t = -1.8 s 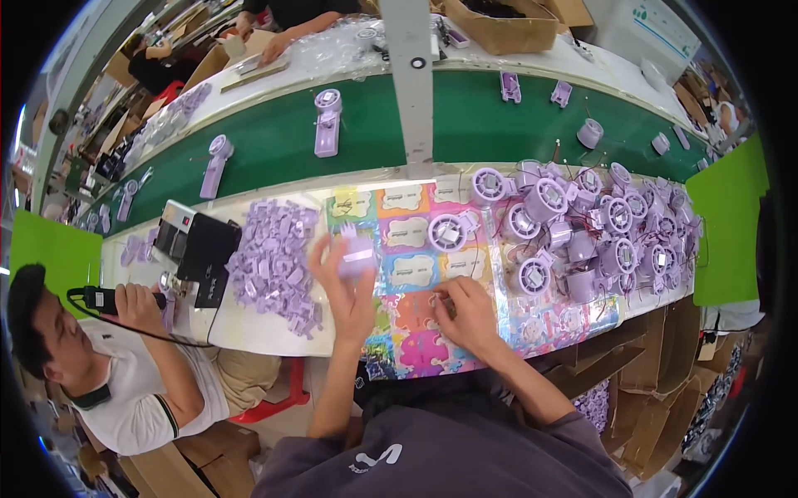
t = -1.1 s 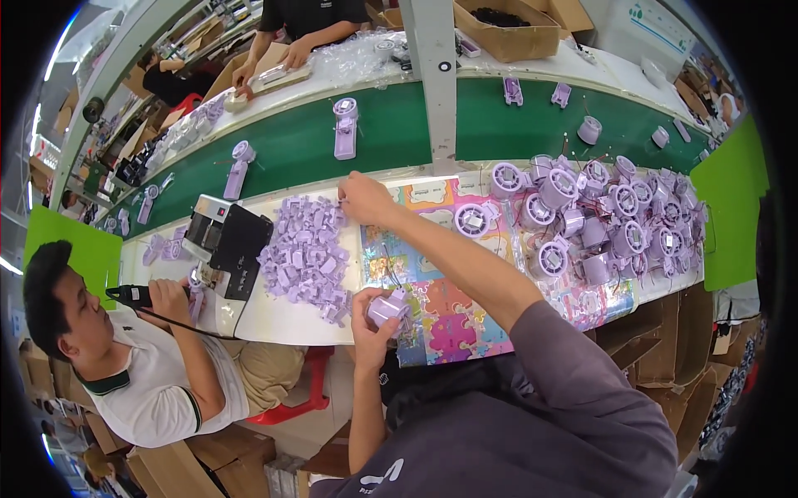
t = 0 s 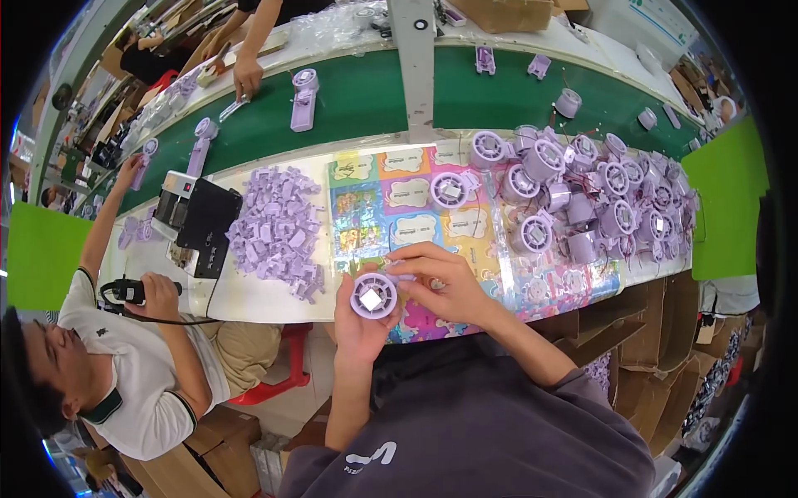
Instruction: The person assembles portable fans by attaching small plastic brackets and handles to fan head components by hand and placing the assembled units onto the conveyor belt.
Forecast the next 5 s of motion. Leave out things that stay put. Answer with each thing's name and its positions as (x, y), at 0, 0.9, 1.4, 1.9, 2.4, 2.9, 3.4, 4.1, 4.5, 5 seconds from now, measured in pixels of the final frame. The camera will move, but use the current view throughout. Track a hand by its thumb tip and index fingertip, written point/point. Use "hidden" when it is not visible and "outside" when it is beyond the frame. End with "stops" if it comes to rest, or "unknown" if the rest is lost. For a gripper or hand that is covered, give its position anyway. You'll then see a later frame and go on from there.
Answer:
purple round fan head with wires: (373, 296) (389, 303) (395, 290) (473, 278) (471, 292) (471, 285) (472, 266) (465, 265) stops
purple fan handle shell: (485, 60) (485, 60) (485, 60) (485, 60) (462, 54) (406, 65) (389, 210) (417, 268) stops
small purple plastic bracket: (401, 270) (411, 287) (395, 263) (453, 267) (451, 264) (449, 261) (447, 258) (434, 265) stops
left hand: (340, 274)/(374, 265) (400, 293)/(396, 285) (382, 271)/(382, 262) (349, 161)/(353, 153) (419, 62)/(450, 53) (384, 87)/(381, 68) (384, 238)/(372, 201) (425, 290)/(420, 254) (426, 274)/(423, 254) (421, 276)/(423, 247)
right hand: (407, 287)/(392, 270) (413, 299)/(409, 280) (424, 291)/(433, 266) (460, 288)/(477, 255) (461, 295)/(479, 258) (460, 297)/(477, 257) (457, 282)/(477, 240) (471, 278)/(441, 241) (471, 269)/(435, 237) (470, 273)/(433, 241)

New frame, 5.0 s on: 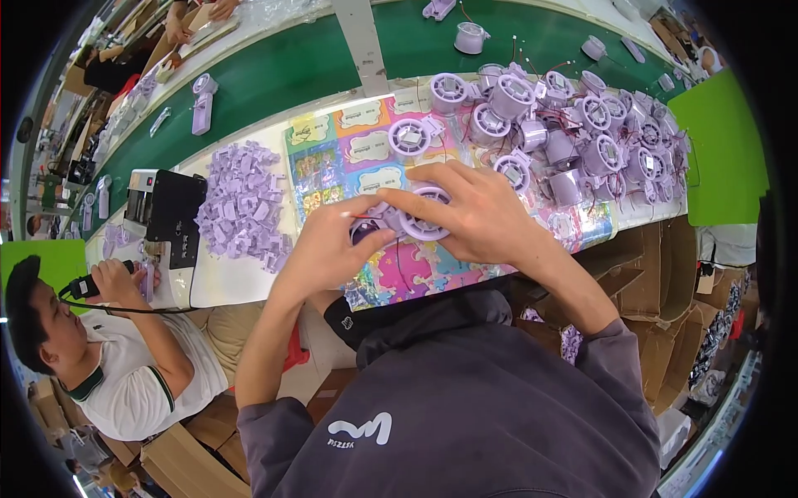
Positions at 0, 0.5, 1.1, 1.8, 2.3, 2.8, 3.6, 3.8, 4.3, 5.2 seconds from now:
purple round fan head with wires: (424, 213) (424, 201) (300, 66) (252, 72) (217, 79) stops
purple round fan head with wires: (409, 137) (409, 137) (409, 137) (409, 137) (409, 137) (406, 151) (459, 221) (445, 213) (438, 203) (432, 205)
purple fan handle shell: (369, 227) (372, 226) (289, 106) (243, 108) (213, 111) stops
purple fan handle shell: (438, 9) (438, 9) (438, 9) (438, 9) (354, 5) (343, 166) (393, 222) (390, 222) (386, 213) (381, 216)
small purple plastic bracket: (390, 217) (392, 224) (293, 87) hidden hidden hidden hidden hidden hidden hidden
left hand: (387, 231)/(386, 200) (383, 232)/(380, 207) (288, 85)/(290, 92) (386, 22)/outside (345, 51)/(349, 36) (361, 229)/(366, 191) (392, 241)/(391, 195) (395, 245)/(394, 199) (406, 230)/(404, 211) (399, 230)/(400, 209)
right hand: (439, 222)/(389, 190) (426, 220)/(407, 164) (429, 223)/(425, 202) (424, 233)/(422, 215) (424, 228)/(424, 210) (400, 176)/(398, 140) (446, 244)/(434, 210) (444, 235)/(421, 212) (449, 229)/(418, 212) (442, 228)/(407, 213)

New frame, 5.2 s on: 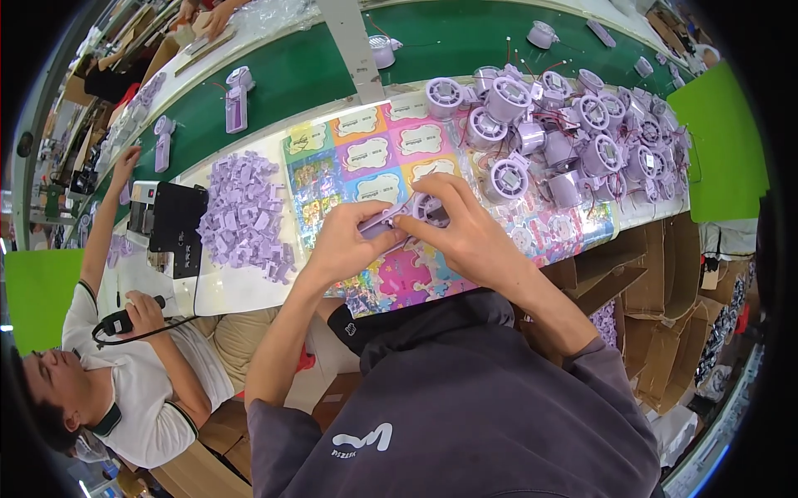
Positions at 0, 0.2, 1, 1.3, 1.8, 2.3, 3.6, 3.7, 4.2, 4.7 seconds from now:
purple round fan head with wires: (430, 210) (431, 207) (276, 51) stops
purple round fan head with wires: (382, 51) (382, 51) (382, 51) (369, 37) (283, 125) (319, 265) (354, 257) (367, 262) (385, 271) (410, 215)
purple fan handle shell: (379, 224) (375, 220) (280, 84) stops
small purple plastic bracket: hidden hidden hidden hidden hidden hidden (375, 229) (394, 240) (399, 245) (422, 187)
left hand: (399, 235)/(400, 215) (396, 233)/(398, 214) (274, 71)/(263, 75) (374, 66)/(367, 44) (323, 132)/(295, 122) (331, 247)/(331, 233) (366, 236)/(364, 228) (377, 244)/(376, 238) (382, 256)/(381, 253) (400, 184)/(403, 181)
right hand: (441, 233)/(405, 220) (436, 233)/(402, 216) (402, 233)/(396, 212) (410, 228)/(406, 208) (417, 220)/(413, 202) (292, 195)/(278, 172) (374, 242)/(373, 224) (390, 253)/(387, 234) (392, 261)/(391, 244) (430, 252)/(435, 227)

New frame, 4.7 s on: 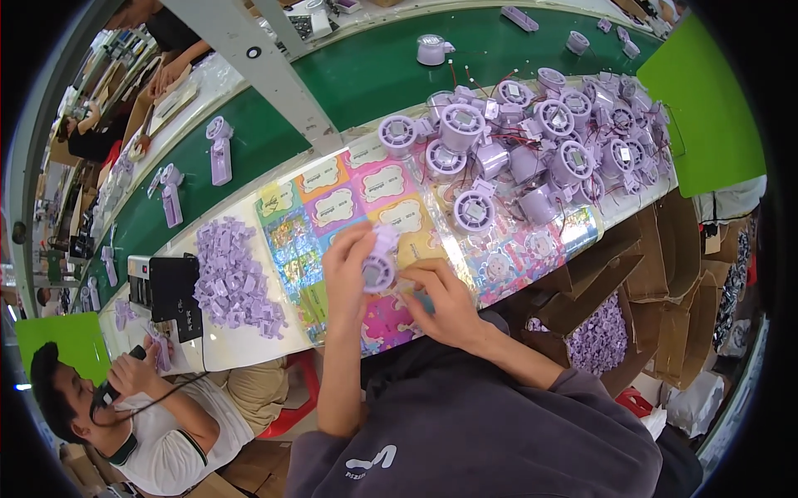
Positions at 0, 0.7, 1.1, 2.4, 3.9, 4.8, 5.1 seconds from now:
purple round fan head with wires: (375, 270) (386, 193) stops
purple round fan head with wires: (431, 50) (426, 53) (423, 51) (320, 328) (358, 337) (372, 341) (382, 352)
small purple plastic bracket: (385, 238) (416, 189) stops
small purple plastic bracket: hidden hidden hidden (259, 246) (358, 298) (388, 312) (396, 324)
left hand: (368, 234)/(371, 230) (407, 66)/(421, 37) (420, 72)/(424, 39) (347, 323)/(321, 302) (357, 309)/(354, 299) (376, 318)/(374, 312) (382, 329)/(385, 323)
right hand: (405, 297)/(405, 274) (433, 281)/(436, 275) (435, 282)/(437, 274) (255, 243)/(256, 243) (355, 306)/(345, 275) (388, 326)/(379, 301) (396, 335)/(393, 317)

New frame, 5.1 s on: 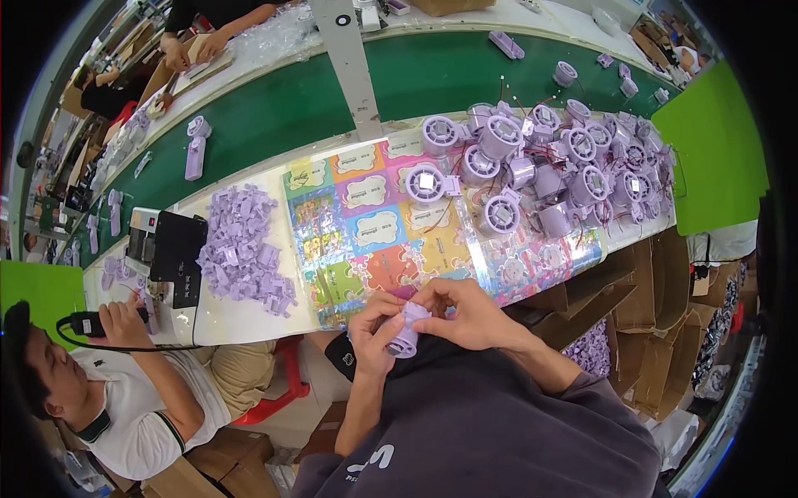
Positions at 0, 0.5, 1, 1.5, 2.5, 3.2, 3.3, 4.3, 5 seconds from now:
purple round fan head with wires: (400, 340) (385, 296) (531, 272) (530, 235) stops
small purple plastic bracket: (415, 314) (391, 262) (534, 243) (531, 210) stops
left hand: (400, 318)/(403, 312) (381, 271)/(380, 261) (379, 257)/(380, 250) (333, 369)/(329, 361) (376, 395)/(385, 387) (349, 390)/(353, 383) (341, 386)/(347, 378) (368, 382)/(365, 383) (374, 354)/(368, 360)
right hand: (415, 325)/(413, 307) (420, 295)/(424, 260) (501, 276)/(538, 252) (502, 330)/(514, 316) (485, 350)/(488, 333) (492, 350)/(502, 337) (497, 350)/(506, 339) (487, 343)/(500, 325) (487, 344)/(504, 351)

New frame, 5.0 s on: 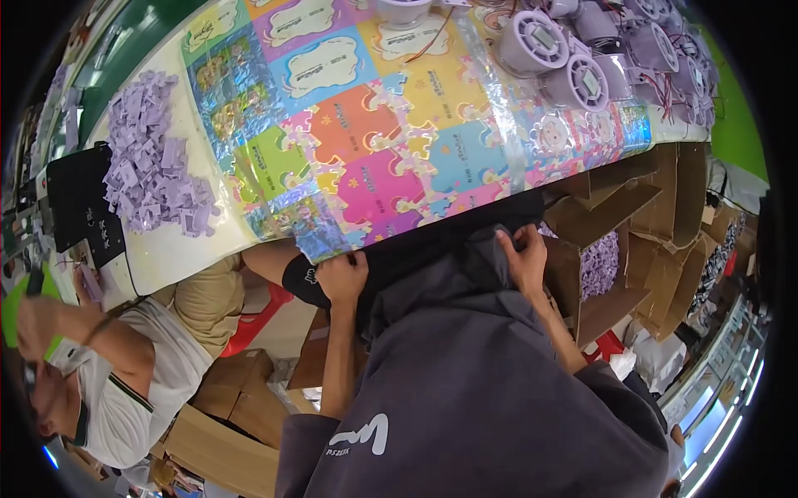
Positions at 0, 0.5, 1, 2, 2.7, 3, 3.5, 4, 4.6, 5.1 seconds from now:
purple round fan head with wires: (403, 7) (403, 7) (403, 7) (403, 7) (402, 48) (431, 44) (389, 64) (417, 59) (417, 113) (472, 89)
purple fan handle shell: hidden hidden hidden hidden hidden hidden hidden outside (141, 21) (358, 129)
small purple plastic bracket: outside outside outside outside (409, 3) (392, 8) (363, 19) (387, 8) (363, 124) (411, 120)
left hand: (354, 248)/(348, 256) (356, 257)/(346, 245) (357, 249)/(347, 244) (333, 206)/(328, 220) (314, 133)/(307, 151) (313, 130)/(307, 148) outside outside (224, 57)/(193, 17) (388, 181)/(377, 83)
right hand: (496, 231)/(517, 240) (495, 242)/(514, 257) (495, 222)/(511, 227) (444, 174)/(442, 138) (394, 89)/(370, 41) (403, 84)/(417, 10) (389, 100)/(396, 31) (391, 96)/(395, 27) (425, 147)/(385, 99) (485, 124)/(421, 71)

